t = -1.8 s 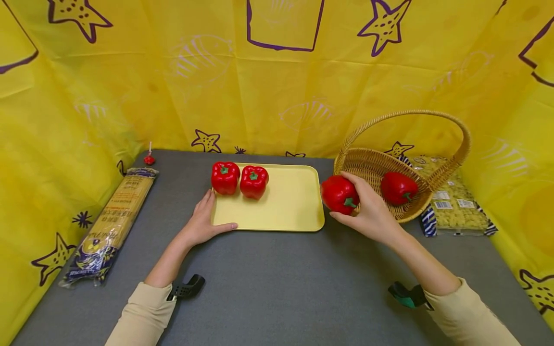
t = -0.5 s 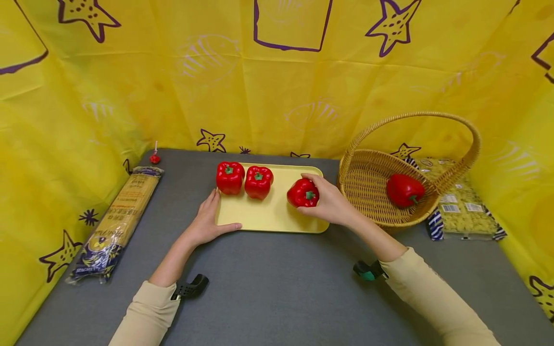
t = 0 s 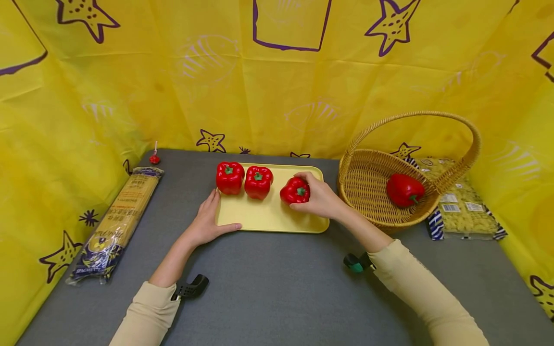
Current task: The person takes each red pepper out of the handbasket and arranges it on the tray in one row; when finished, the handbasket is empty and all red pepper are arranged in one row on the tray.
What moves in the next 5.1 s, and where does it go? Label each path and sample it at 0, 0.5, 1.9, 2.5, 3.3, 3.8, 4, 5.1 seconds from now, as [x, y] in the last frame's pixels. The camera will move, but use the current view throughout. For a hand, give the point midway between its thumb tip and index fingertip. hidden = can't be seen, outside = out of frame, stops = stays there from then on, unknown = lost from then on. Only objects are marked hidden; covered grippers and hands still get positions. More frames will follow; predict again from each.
red bell pepper: [295, 191] [290, 187] [282, 185] stops
right hand: [290, 191] [283, 185] [277, 183] [280, 182] [301, 184] [319, 185] [327, 187] [361, 191]

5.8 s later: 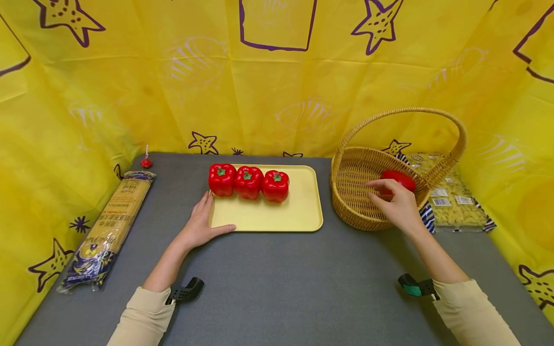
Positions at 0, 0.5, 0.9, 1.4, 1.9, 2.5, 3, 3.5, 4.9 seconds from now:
red bell pepper: [397, 183] [397, 183] [397, 183] [397, 183] [395, 185] [393, 184] [390, 184] [387, 184] [375, 188]
right hand: [367, 190] [378, 188] [384, 188] [392, 184] [395, 182] [393, 184] [390, 185] [387, 185] [374, 189]

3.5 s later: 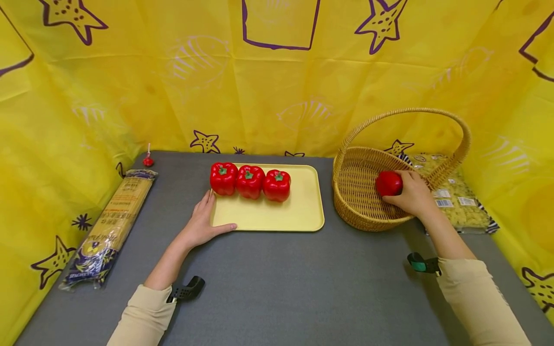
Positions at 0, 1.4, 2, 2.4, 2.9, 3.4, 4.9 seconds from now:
red bell pepper: [390, 185] [377, 189] [372, 191] [368, 191] [358, 192] [340, 196] [309, 191]
right hand: [389, 185] [377, 189] [371, 192] [365, 192] [355, 193] [337, 196] [307, 189]

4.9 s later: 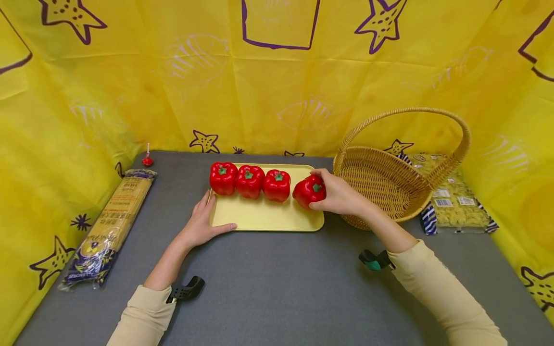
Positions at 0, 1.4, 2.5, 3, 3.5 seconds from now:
right hand: [307, 189] [301, 187] stops

